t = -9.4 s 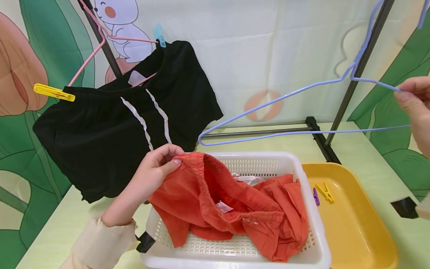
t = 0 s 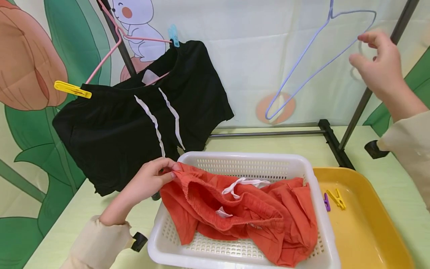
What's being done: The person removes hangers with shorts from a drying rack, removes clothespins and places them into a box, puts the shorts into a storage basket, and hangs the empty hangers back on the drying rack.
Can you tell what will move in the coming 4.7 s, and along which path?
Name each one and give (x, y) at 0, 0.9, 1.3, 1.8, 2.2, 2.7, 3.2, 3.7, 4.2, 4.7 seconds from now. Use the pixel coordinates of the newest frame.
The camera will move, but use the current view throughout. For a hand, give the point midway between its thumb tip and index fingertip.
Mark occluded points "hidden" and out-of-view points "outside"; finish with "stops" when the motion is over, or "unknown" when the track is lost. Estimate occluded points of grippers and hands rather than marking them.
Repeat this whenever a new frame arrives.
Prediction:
blue wire hanger: (324, 49) (316, 54) stops
left hand: (178, 170) (176, 179) (180, 180) (183, 185) (187, 180) (188, 183) (183, 178) (159, 146) (112, 121) (85, 103)
right hand: (335, 55) (306, 107) (291, 131) (280, 159) (276, 172) (278, 177) stops

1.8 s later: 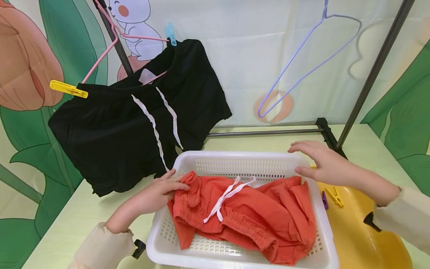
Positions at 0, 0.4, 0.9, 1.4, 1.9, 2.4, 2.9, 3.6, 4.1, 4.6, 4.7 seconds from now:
left hand: (182, 184) (186, 179) (186, 182) (181, 177) (156, 146) (109, 120) (82, 102) (86, 88) (79, 83) stops
right hand: (279, 158) (274, 171) (276, 175) stops

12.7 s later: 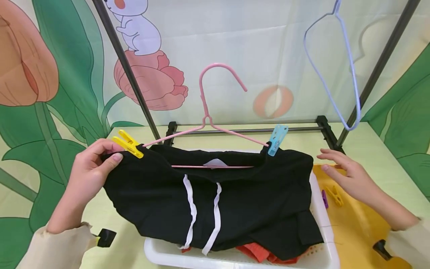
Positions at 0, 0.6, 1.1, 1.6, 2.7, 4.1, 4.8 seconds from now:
large yellow clothespin: hidden (154, 153) (161, 157) stops

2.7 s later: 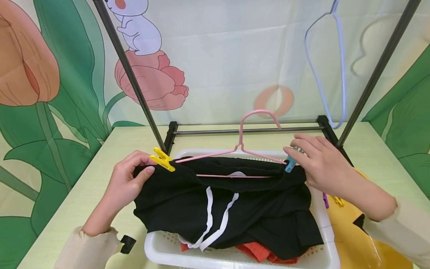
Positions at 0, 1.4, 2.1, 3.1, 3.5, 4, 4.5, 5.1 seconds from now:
pink hanger: (239, 153) (239, 153) (236, 151) (228, 153) stops
light blue clothespin: (292, 161) (296, 164) (298, 163) (323, 159) (322, 166) (327, 173) (334, 187) (338, 200)
right hand: (282, 152) (288, 154) (291, 155) (315, 154) (312, 159) (315, 165) (316, 174) (316, 186)

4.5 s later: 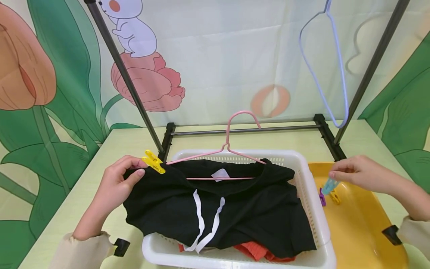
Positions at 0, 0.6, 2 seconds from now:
light blue clothespin: (330, 185) (333, 198) (333, 216)
right hand: (312, 173) (312, 184) (310, 197)

